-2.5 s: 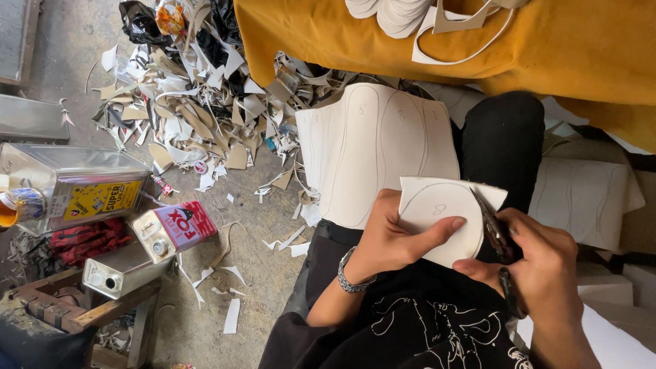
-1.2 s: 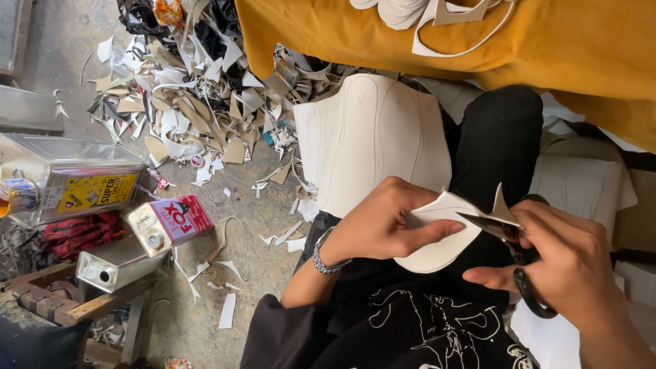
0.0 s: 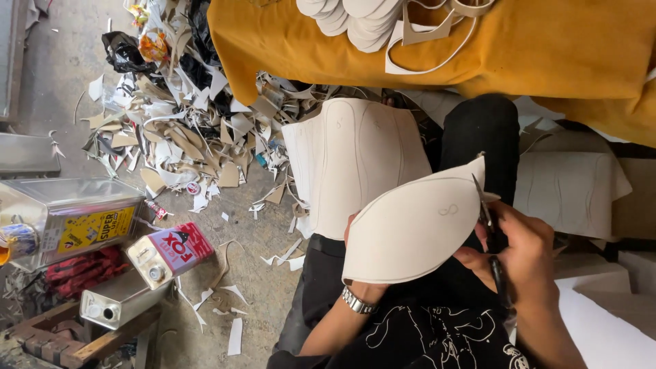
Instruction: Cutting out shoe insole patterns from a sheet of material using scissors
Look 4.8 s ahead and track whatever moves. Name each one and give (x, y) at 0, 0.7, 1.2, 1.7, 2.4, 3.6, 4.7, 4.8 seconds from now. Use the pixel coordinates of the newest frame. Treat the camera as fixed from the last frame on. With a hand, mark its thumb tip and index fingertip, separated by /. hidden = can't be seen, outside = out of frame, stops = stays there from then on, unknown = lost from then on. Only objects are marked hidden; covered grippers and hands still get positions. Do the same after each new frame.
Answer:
black-handled scissors: (491, 234) (481, 238) (487, 241) (491, 239) (494, 246) (485, 242) (479, 244) (477, 244)
white insole piece: (415, 228) (411, 189) (402, 198) (394, 199) (393, 193) (378, 182) (387, 176) (386, 176)
left hand: (389, 241)/(419, 232) (446, 199)/(452, 215) (445, 213)/(449, 221) (441, 221)/(441, 225) (426, 216)/(420, 203) (427, 217)/(417, 231) (409, 206)/(387, 243) (415, 211)/(392, 249)
right hand: (456, 252)/(470, 204) (447, 263)/(463, 223) (447, 270)/(469, 228) (450, 273)/(479, 231) (450, 279)/(482, 241) (444, 285)/(492, 248) (439, 282)/(492, 255) (434, 286)/(480, 249)

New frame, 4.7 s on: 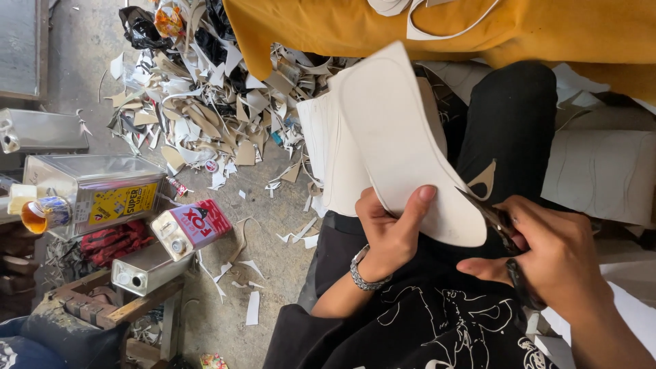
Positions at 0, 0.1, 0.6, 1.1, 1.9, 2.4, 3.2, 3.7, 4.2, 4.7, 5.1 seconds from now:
black-handled scissors: (502, 228) (500, 228) (501, 228) (499, 226) (492, 222) (496, 228) (502, 223) (511, 217) (516, 210) (519, 210) (525, 208)
white insole piece: (405, 154) (404, 153) (414, 157) (420, 157) (425, 155) (448, 152) (454, 153) (464, 161) (468, 165) (470, 171) (478, 176)
left hand: (428, 186)/(403, 223) (433, 191)/(408, 230) (439, 193)/(408, 232) (449, 198)/(424, 231) (459, 201)/(446, 225) (431, 193)/(427, 161) (459, 179)/(443, 203) (474, 187)/(449, 216) (476, 193)/(453, 221) (475, 198)/(455, 223) (482, 205)/(463, 227)
right hand: (456, 265)/(516, 240) (451, 269)/(503, 233) (452, 266)/(506, 233) (452, 262)/(507, 229) (447, 258)/(488, 221) (451, 258)/(492, 220) (452, 248)/(499, 226) (460, 254)/(507, 222) (466, 251)/(515, 219) (473, 253)/(519, 224) (475, 250)/(523, 217)

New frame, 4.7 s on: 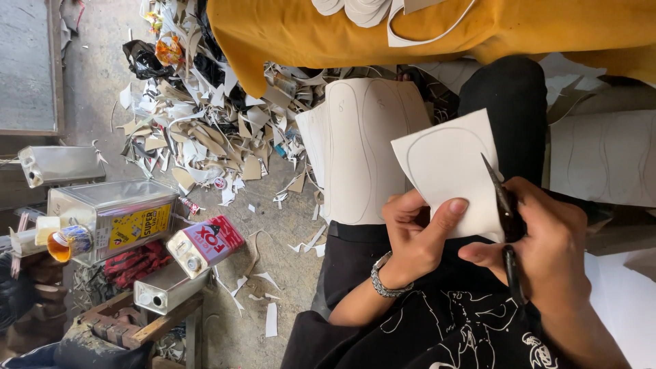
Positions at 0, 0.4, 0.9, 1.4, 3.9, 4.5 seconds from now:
black-handled scissors: (506, 209) (513, 206) (501, 219) (501, 217) (483, 219) (487, 226)
white insole piece: (453, 174) (461, 178) (454, 197) (455, 200) (410, 200) (399, 215)
left hand: (459, 201)/(443, 227) (467, 207)/(452, 230) (453, 199)/(446, 174) (456, 191)/(446, 208) (446, 232)/(463, 208) (459, 211)/(467, 227)
right hand: (463, 255)/(511, 222) (465, 252)/(514, 214) (455, 254)/(505, 225) (460, 265)/(517, 231) (444, 252)/(475, 206) (449, 265)/(473, 221)

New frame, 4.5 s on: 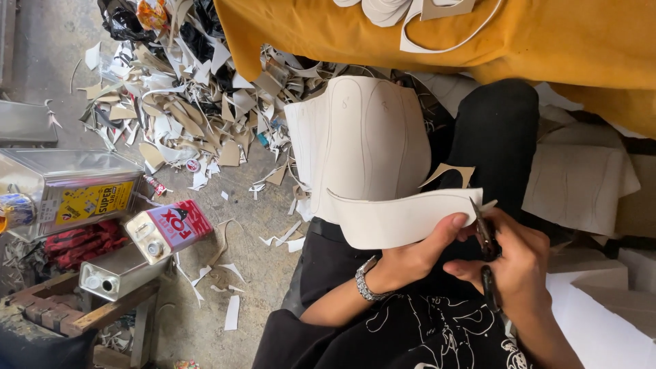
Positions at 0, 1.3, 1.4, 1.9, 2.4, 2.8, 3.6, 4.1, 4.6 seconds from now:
black-handled scissors: (485, 238) (489, 242) (489, 242) (493, 246) (488, 242) (492, 239) (501, 248) (499, 249) (492, 246)
white insole piece: (402, 218) (386, 223) (389, 222) (397, 210) (391, 209) (393, 208) (399, 198) stops
left hand: (464, 221)/(467, 237) (458, 232)/(457, 224) (456, 232)/(458, 227) (456, 226)/(454, 230) (449, 223)/(440, 215) (453, 224)/(449, 223) (454, 240)/(430, 244) (456, 242)/(446, 237) (440, 220)/(435, 223)
right hand: (447, 272)/(469, 231) (461, 296)/(482, 238) (461, 297)/(478, 235) (467, 301)/(483, 245) (449, 274)/(478, 245) (455, 278)/(482, 239) (464, 290)/(505, 255) (458, 281)/(513, 259) (447, 278)/(503, 255)

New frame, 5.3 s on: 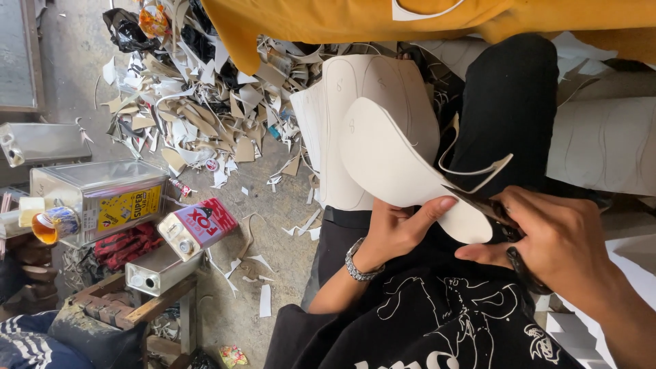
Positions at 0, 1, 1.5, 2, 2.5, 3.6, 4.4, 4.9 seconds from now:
black-handled scissors: (502, 219) (499, 220) (490, 220) (489, 217) (489, 214) (493, 209) (502, 209) (496, 206)
white insole piece: (404, 169) (423, 169) (401, 168) (402, 169) (404, 167) (419, 167) (430, 168) (426, 176)
left hand: (450, 201)/(453, 188) (437, 197)/(430, 195) (422, 178)/(412, 210) (432, 179)/(426, 201) (437, 183)/(436, 185) (451, 192)/(450, 181) (460, 198)/(461, 192) (443, 174)/(432, 191)
right hand: (454, 252)/(513, 223) (451, 251)/(510, 225) (440, 254)/(497, 225) (439, 249)/(492, 219) (440, 253)/(495, 217) (448, 253)/(500, 209) (452, 244)/(517, 217) (445, 253)/(512, 221)

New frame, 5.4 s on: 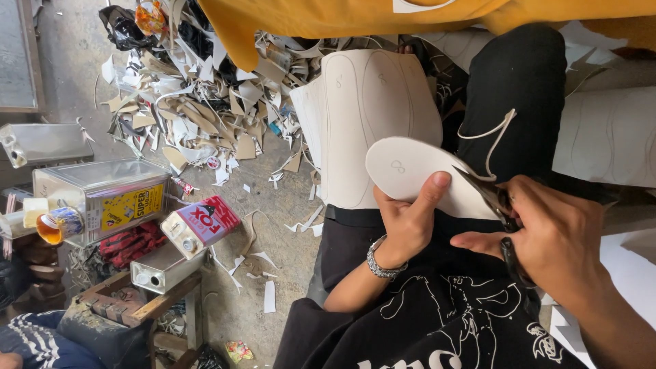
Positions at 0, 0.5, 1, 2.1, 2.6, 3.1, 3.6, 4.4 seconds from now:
black-handled scissors: (500, 205) (499, 208) (498, 206) (502, 199) (502, 198) (505, 195) (490, 160) (570, 145)
white insole piece: (426, 174) (417, 172) (426, 175) (435, 179) (433, 182) (433, 179) (448, 133) outside
left hand: (444, 172)/(429, 194) (434, 169)/(421, 191) (445, 174)/(433, 194) (452, 177)/(443, 196) (455, 179)/(448, 194) (455, 180)/(451, 188) (464, 131)/(440, 128) outside
right hand: (446, 247)/(522, 223) (452, 250)/(504, 213) (451, 249)/(509, 218) (449, 241)/(519, 211) (449, 237)/(515, 205) (452, 233)/(527, 207) (464, 175)/(470, 179) (552, 139)/(552, 111)

